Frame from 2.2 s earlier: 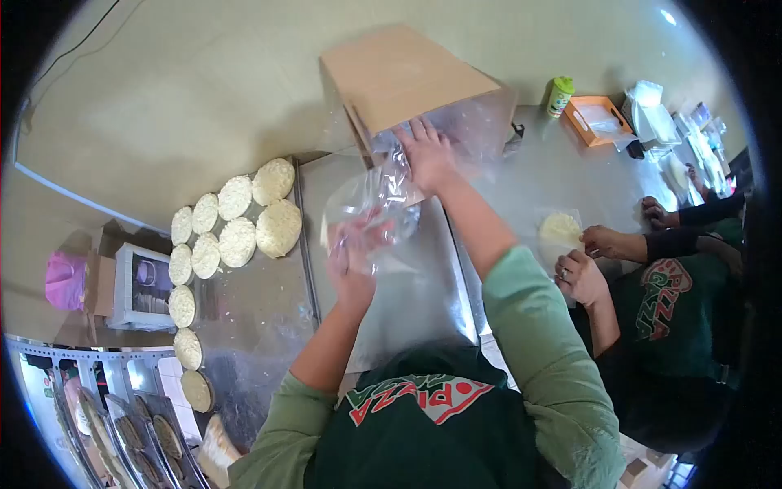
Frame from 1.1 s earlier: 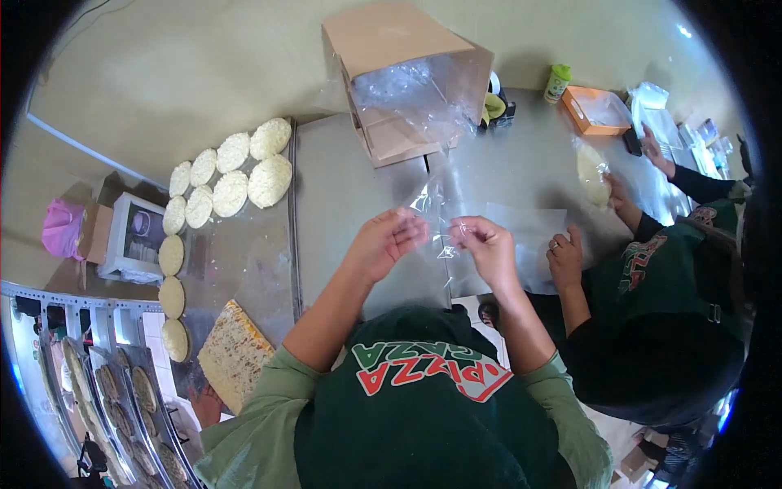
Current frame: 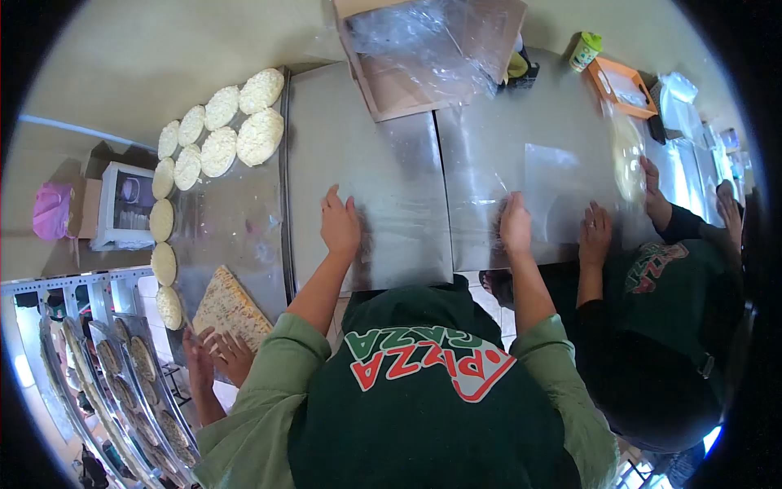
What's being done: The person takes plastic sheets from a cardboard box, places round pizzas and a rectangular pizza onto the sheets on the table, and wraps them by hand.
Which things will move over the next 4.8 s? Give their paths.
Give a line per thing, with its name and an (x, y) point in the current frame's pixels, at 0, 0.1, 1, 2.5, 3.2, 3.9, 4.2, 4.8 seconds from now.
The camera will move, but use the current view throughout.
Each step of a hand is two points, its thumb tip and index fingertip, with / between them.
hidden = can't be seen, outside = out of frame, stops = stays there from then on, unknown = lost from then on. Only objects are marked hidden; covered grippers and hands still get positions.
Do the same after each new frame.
round cheese pizza: (169, 307) (169, 307) (169, 307) (195, 252) (444, 209) stops
clear plastic sheet: (428, 226) (443, 228) (454, 202) (453, 204) (453, 204) (454, 219) (459, 214) (471, 213)
left hand: (347, 198)/(337, 190) (391, 199)/(384, 180) (400, 257)/(390, 201) (174, 291)/(179, 253) (396, 191)/(408, 200) (352, 204)/(373, 211) (391, 209)/(395, 204) (408, 223)/(405, 203)
right hand: (510, 197)/(510, 199) (507, 197)/(507, 200) (494, 235)/(501, 187) (496, 201)/(498, 184) (488, 208)/(489, 190) (453, 238)/(455, 233) (516, 216)/(532, 193) (521, 214)/(526, 208)

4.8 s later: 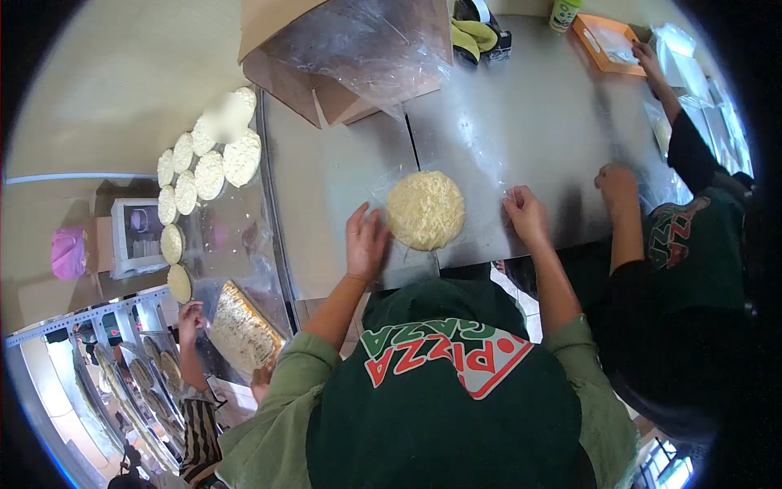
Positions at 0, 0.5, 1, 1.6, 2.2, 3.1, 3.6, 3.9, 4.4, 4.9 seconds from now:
round cheese pizza: (424, 210) (430, 207) (436, 212) (487, 186) (552, 161) (552, 161) (552, 161) (552, 161) hidden hidden
clear plastic sheet: (450, 208) (429, 206) (434, 213) (487, 186) (553, 161) (553, 161) (553, 161) (553, 161) hidden hidden
clear plastic sheet: hidden hidden hidden hidden (358, 120) (357, 208) (360, 205) (325, 168) (377, 180) (429, 198)
left hand: (385, 227)/(378, 207) (438, 244)/(431, 198) (419, 220)/(423, 193) (428, 179)/(408, 164) (308, 135)/(301, 124) (289, 209)/(326, 192) (276, 189)/(254, 172) (306, 217)/(300, 214) (281, 214)/(297, 227) (307, 192)/(328, 213)
right hand: (507, 202)/(513, 194) (448, 231)/(444, 211) (420, 269)/(419, 248) (501, 170)/(511, 162) (349, 74)/(330, 42) (348, 190)/(342, 187) (359, 208)/(353, 201) (314, 212)/(304, 213) (363, 202)/(362, 203) (492, 172)/(487, 176)

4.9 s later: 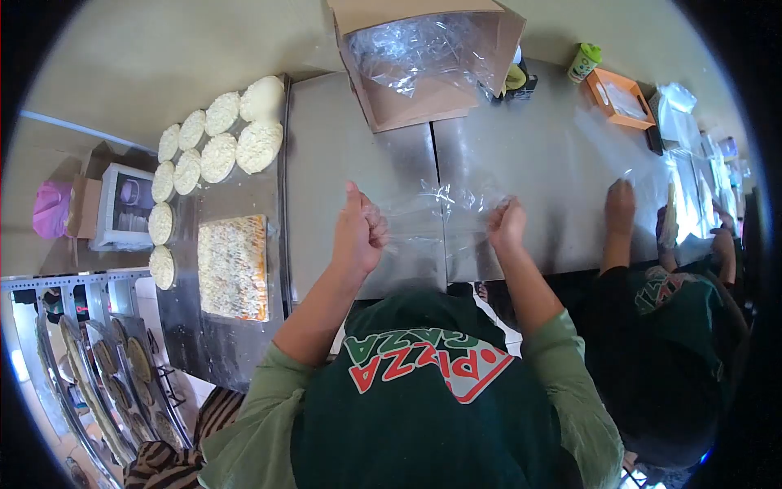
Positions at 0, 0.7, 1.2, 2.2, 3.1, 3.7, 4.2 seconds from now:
round cheese pizza: (161, 267) (161, 267) (161, 267) (163, 267) (449, 225) (455, 223) (455, 223)
clear plastic sheet: (437, 218) (468, 229) (459, 217) (470, 213) (470, 213) (423, 233) (436, 224)
left hand: (348, 186)/(364, 211) (443, 251)/(437, 198) (401, 259)/(393, 198) (161, 308)/(154, 274) (394, 189)/(448, 201) (368, 212)/(358, 202) (373, 201)/(366, 198)
right hand: (508, 199)/(505, 201) (537, 209)/(538, 204) (482, 229)/(505, 187) (478, 221)/(480, 189) (505, 223)/(510, 205) (384, 283)/(388, 270) (399, 262)/(400, 261)

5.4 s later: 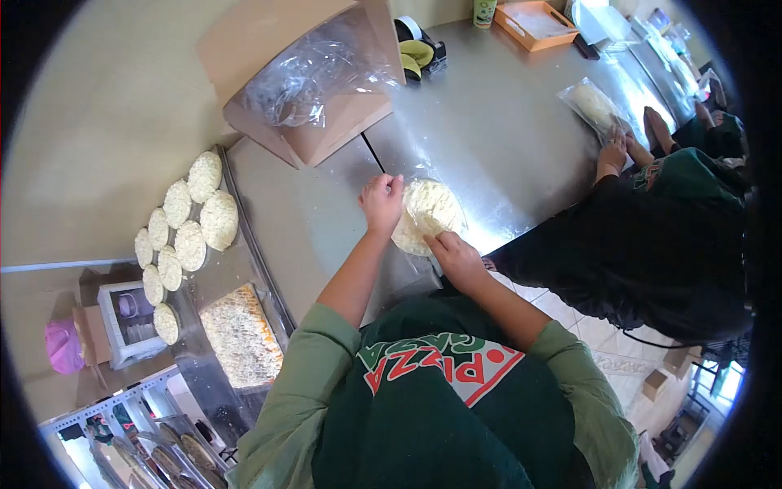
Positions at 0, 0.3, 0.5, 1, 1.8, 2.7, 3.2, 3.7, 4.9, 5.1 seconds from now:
round cheese pizza: (426, 216) (421, 219) (425, 218) (425, 211) (517, 155) stops
clear plastic sheet: (426, 214) (423, 218) (427, 216) (423, 209) (519, 156) stops
clear plastic sheet: hidden hidden hidden hidden (284, 147) (307, 222) (381, 277) (337, 282) (469, 240) (489, 236)
left hand: (400, 181)/(397, 187) (383, 197)/(375, 186) (433, 230)/(418, 197) (409, 221)/(406, 213) (317, 163)/(309, 141) (358, 239)/(339, 221) (354, 226)/(336, 200) (284, 254)/(293, 252) (475, 265)/(465, 238) (490, 229)/(482, 225)
right hand: (439, 255)/(431, 240) (435, 267)/(431, 258) (455, 227)/(455, 222) (436, 199)/(447, 186) (471, 161)/(481, 126) (368, 216)/(338, 220) (397, 240)/(382, 262) (358, 234)/(361, 234) (509, 234)/(480, 219) (522, 230)/(499, 213)

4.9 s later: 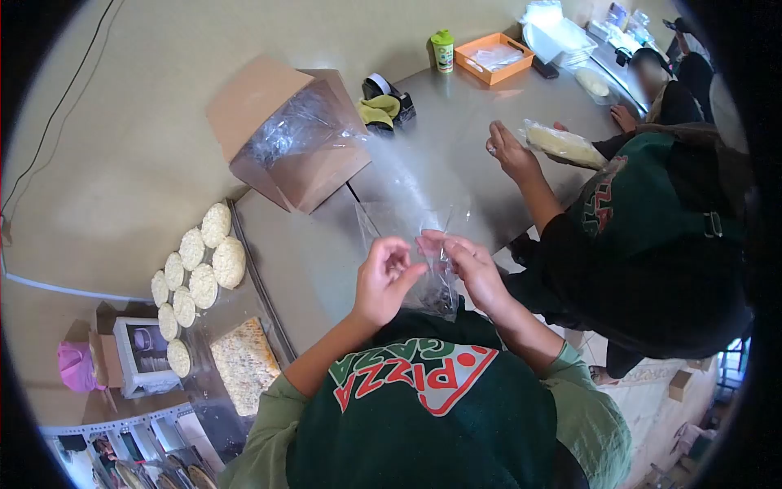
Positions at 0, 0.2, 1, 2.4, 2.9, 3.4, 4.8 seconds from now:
clear plastic sheet: (418, 251) (432, 251) (408, 260) (415, 264) (347, 249) (395, 273) (377, 263)
left hand: (425, 271)/(413, 249) (439, 242)/(433, 239) (433, 218)/(429, 216) (406, 253)/(396, 246) (321, 255)/(334, 270) (317, 285)/(317, 286) (400, 305)/(394, 271)
right hand: (450, 241)/(428, 234) (464, 237)/(444, 227) (466, 243)/(464, 237) (408, 256)/(409, 245) (361, 261)/(352, 257) (440, 207)/(445, 209) (335, 323)/(322, 308)

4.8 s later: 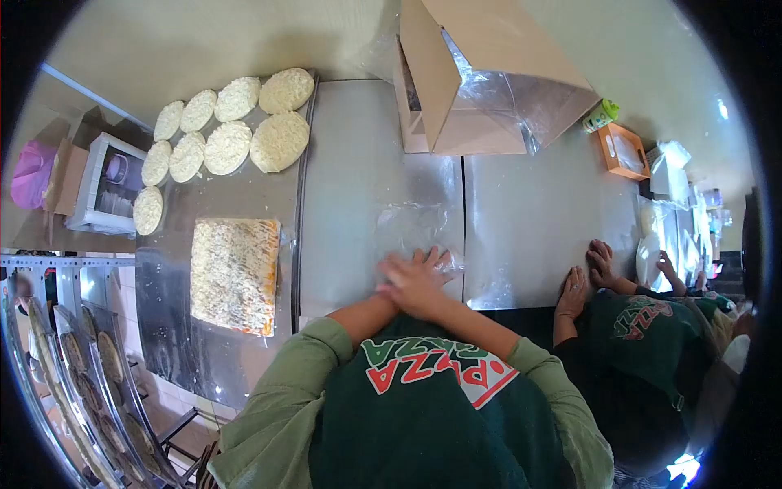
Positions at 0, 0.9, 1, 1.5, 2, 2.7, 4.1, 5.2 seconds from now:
round cheese pizza: (280, 142) (284, 140) (286, 139) (331, 148) (349, 169) (461, 240) (468, 245) (468, 246)
clear plastic sheet: (434, 242) (444, 240) (444, 240) (444, 240) (444, 240) (444, 240) (461, 241) (463, 244)
left hand: (446, 302)/(460, 269) (222, 164)/(262, 163) (225, 159)/(267, 153) (268, 155)/(316, 143) (315, 167)/(340, 147) (428, 219)/(443, 232) (475, 254)/(480, 223) (458, 222)/(464, 206)
right hand: (386, 290)/(382, 266) (488, 270)/(488, 243) (487, 271)/(488, 245) (495, 270)/(499, 244) (501, 270)/(507, 248) (511, 265)/(511, 252) (502, 215)/(502, 215) (473, 266)/(478, 247)

